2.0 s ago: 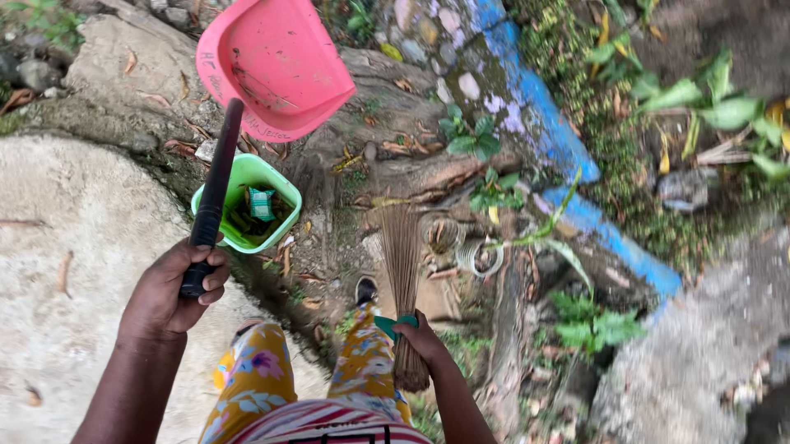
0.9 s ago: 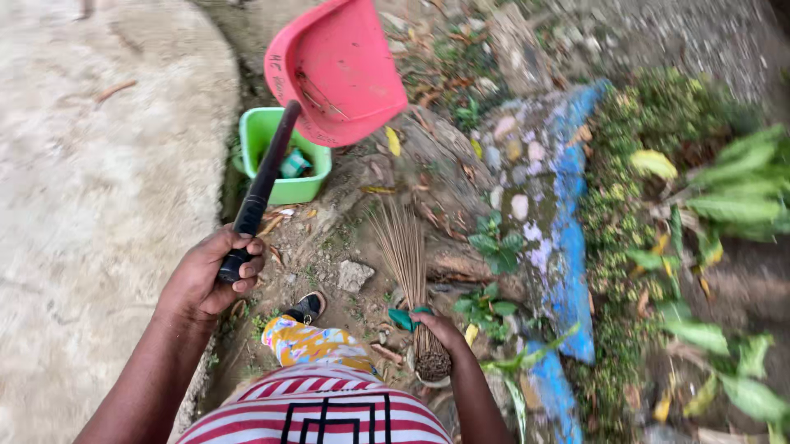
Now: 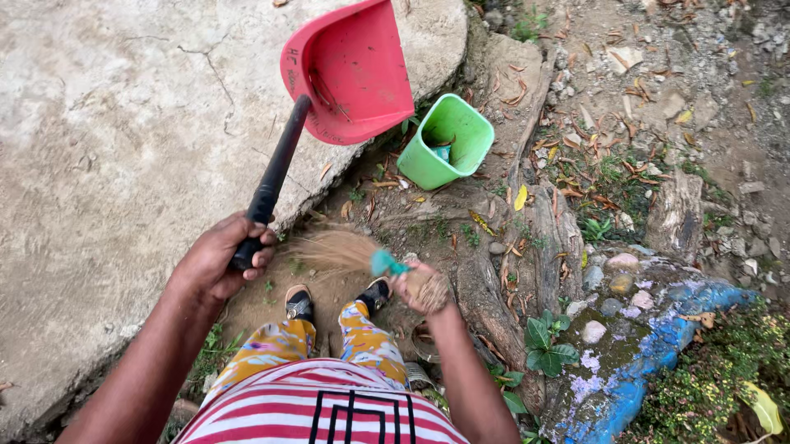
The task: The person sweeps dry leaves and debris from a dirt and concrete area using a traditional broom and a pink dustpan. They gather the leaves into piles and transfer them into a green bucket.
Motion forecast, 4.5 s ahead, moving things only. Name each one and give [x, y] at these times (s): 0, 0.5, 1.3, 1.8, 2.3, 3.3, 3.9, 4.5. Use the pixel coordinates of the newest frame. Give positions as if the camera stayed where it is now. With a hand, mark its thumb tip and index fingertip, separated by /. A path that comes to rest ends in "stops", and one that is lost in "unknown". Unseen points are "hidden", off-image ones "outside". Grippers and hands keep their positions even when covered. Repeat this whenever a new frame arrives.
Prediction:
pink dustpan with black handle: [346, 80] [389, 81] [584, 90] [630, 108] [652, 67] [643, 54] [645, 63] [665, 30]
stick broom with green tie: [368, 259] [392, 246] [525, 296] [561, 294] [573, 254] [571, 256] [569, 247] [592, 196]
left hand: [257, 227]/[259, 227] [311, 216]/[316, 216] [473, 176]/[475, 179] [522, 153]/[522, 159] [546, 105]/[542, 110] [548, 81]/[545, 85] [560, 87]/[556, 92] [580, 69]/[577, 74]
right hand: [409, 265]/[390, 273] [425, 265]/[409, 268] [523, 331]/[514, 327] [564, 300]/[545, 304] [577, 261]/[561, 263] [569, 258]/[546, 260] [563, 241]/[543, 246] [593, 212]/[578, 221]

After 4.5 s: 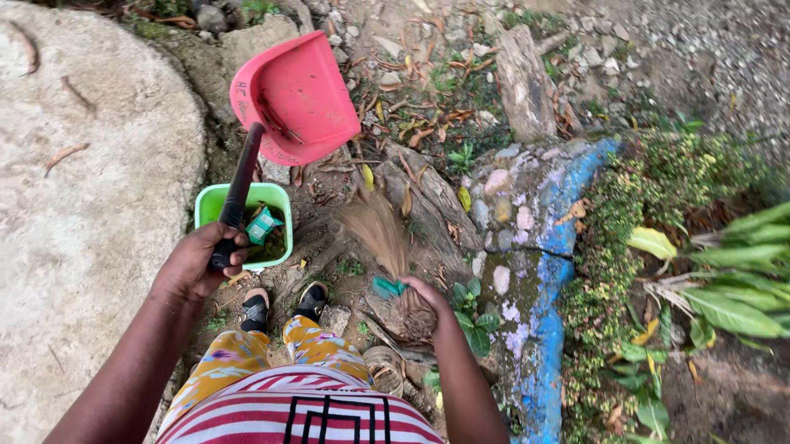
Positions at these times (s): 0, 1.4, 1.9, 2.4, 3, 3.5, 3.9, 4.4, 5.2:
pink dustpan with black handle: [293, 104] [155, 105] [125, 105] [134, 25] outside outside outside outside outside
stick broom with green tie: [389, 253] [299, 170] [294, 153] [371, 57] outside outside outside outside outside
green plastic bucket: [246, 226] [256, 228] [251, 220] [329, 144] [351, 77] outside outside outside outside
left hand: [231, 231]/[236, 231] [114, 259]/[129, 251] [83, 241]/[100, 239] [91, 145]/[102, 158] outside outside outside outside outside
right hand: [398, 273]/[391, 289] [278, 230]/[283, 232] [269, 196]/[272, 205] [338, 126]/[342, 130] [378, 5]/[375, 23] outside outside outside outside

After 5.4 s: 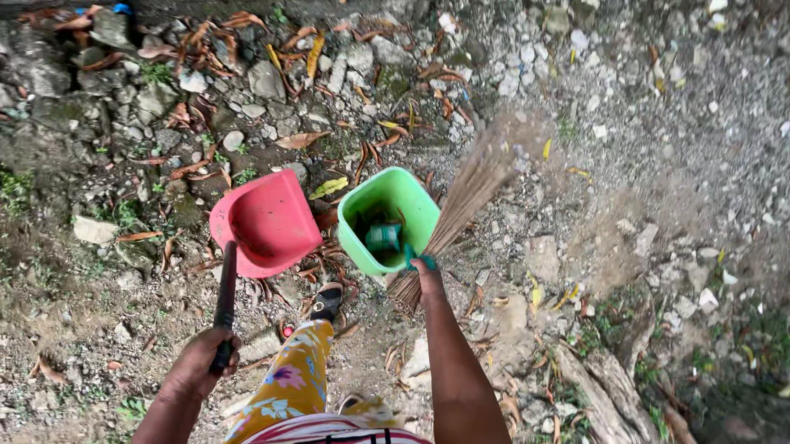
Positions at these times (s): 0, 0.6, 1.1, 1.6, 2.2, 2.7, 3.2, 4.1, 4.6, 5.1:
pink dustpan with black handle: [264, 227] [321, 137] [350, 164] [371, 183] [605, 328] outside outside outside outside outside
stick broom with green tie: [454, 216] [437, 275] [405, 334] [455, 409] outside outside outside outside outside outside
green plastic bucket: [388, 222] [366, 205] [366, 205] [366, 205] [366, 205] hidden hidden hidden hidden hidden
left hand: [229, 330]/[234, 342] [256, 231]/[256, 239] [282, 252]/[280, 257] [282, 258]/[280, 263] [457, 336]/[454, 335] outside outside outside outside outside
right hand: [413, 257]/[414, 253] [405, 323]/[405, 320] [376, 420]/[393, 399] outside outside outside outside outside outside outside

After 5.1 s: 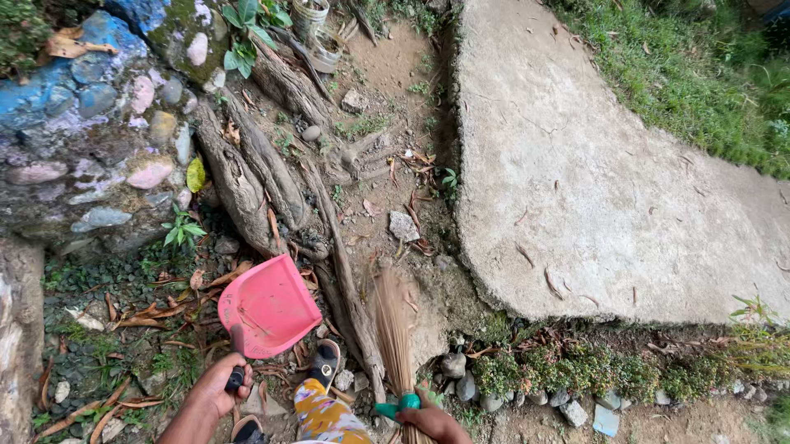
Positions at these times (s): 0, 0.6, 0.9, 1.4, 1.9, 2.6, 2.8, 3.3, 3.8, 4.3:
pink dustpan with black handle: [268, 310] [302, 277] [285, 291] [284, 297] [376, 231] [400, 212] [400, 210] [392, 224] [378, 243] [357, 279]
stick broom with green tie: [396, 352] [413, 297] [383, 325] [429, 328] [486, 170] [512, 132] [513, 130] [516, 163] [513, 168] [466, 215]
left hand: [246, 357]/[247, 365] [277, 318]/[277, 323] [267, 330]/[267, 336] [264, 344]/[263, 350] [348, 286]/[349, 291] [403, 252]/[405, 255] [408, 252]/[413, 255] [403, 267]/[407, 270] [392, 292]/[393, 294] [380, 317]/[385, 320]
right hand: [401, 409]/[416, 380] [422, 346]/[430, 325] [428, 402]/[432, 363] [442, 414]/[458, 369] [508, 217]/[512, 193] [559, 146]/[541, 141] [544, 152]/[535, 145] [556, 183]/[540, 175] [561, 177]/[541, 178] [516, 224]/[494, 215]

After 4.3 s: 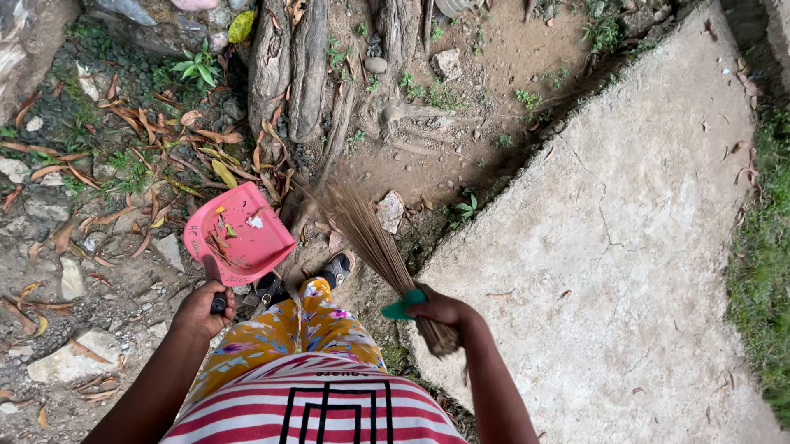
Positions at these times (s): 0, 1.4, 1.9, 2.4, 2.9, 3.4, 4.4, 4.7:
pink dustpan with black handle: [237, 236] [225, 240] [185, 247] [161, 269] [173, 281] [153, 284] [139, 295] [135, 304]
stick broom with green tie: [385, 263] [386, 311] [325, 318] [349, 295] [332, 307] [340, 255] [280, 243] [268, 240]
left hand: [224, 283]/[225, 290] [206, 287]/[207, 291] [171, 307]/[172, 310] [160, 319]/[160, 320] [164, 329]/[166, 328] [159, 329]/[161, 330] [149, 346]/[151, 343] [153, 361]/[159, 356]
right hand: [411, 313]/[416, 284] [384, 364]/[403, 328] [336, 362]/[340, 358] [346, 348]/[369, 320] [344, 349]/[348, 340] [339, 306]/[361, 281] [320, 289]/[326, 248] [299, 280]/[309, 250]

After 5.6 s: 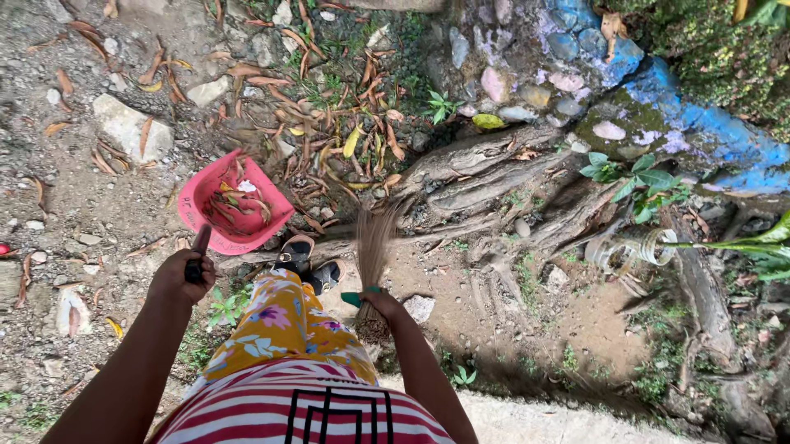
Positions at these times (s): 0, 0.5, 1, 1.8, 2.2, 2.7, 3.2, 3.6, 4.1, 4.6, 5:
pink dustpan with black handle: [235, 205] [223, 203] [209, 199] [195, 213] [214, 184] [236, 156] [241, 124] [237, 114] [232, 117] stops
stick broom with green tie: [372, 271] [368, 250] [339, 266] [334, 206] [416, 188] [393, 160] [406, 118] [419, 78] [420, 78] [398, 110] [355, 109]
left hand: [198, 251]/[205, 241] [187, 254]/[198, 236] [174, 255]/[185, 243] [170, 253]/[182, 244] [188, 222]/[200, 212] [214, 184]/[225, 180] [213, 155]/[230, 150] [210, 148]/[226, 141] [209, 152]/[220, 158] [217, 156]/[223, 159] [215, 153]/[221, 157]
right hand: [355, 294]/[368, 282] [353, 277]/[372, 265] [329, 286]/[334, 286] [346, 265]/[362, 239] [408, 230]/[427, 205] [442, 207]/[444, 185] [445, 162]/[448, 147] [415, 113]/[429, 101] [436, 114]/[444, 108] [436, 147]/[440, 132] [406, 144]/[402, 142]

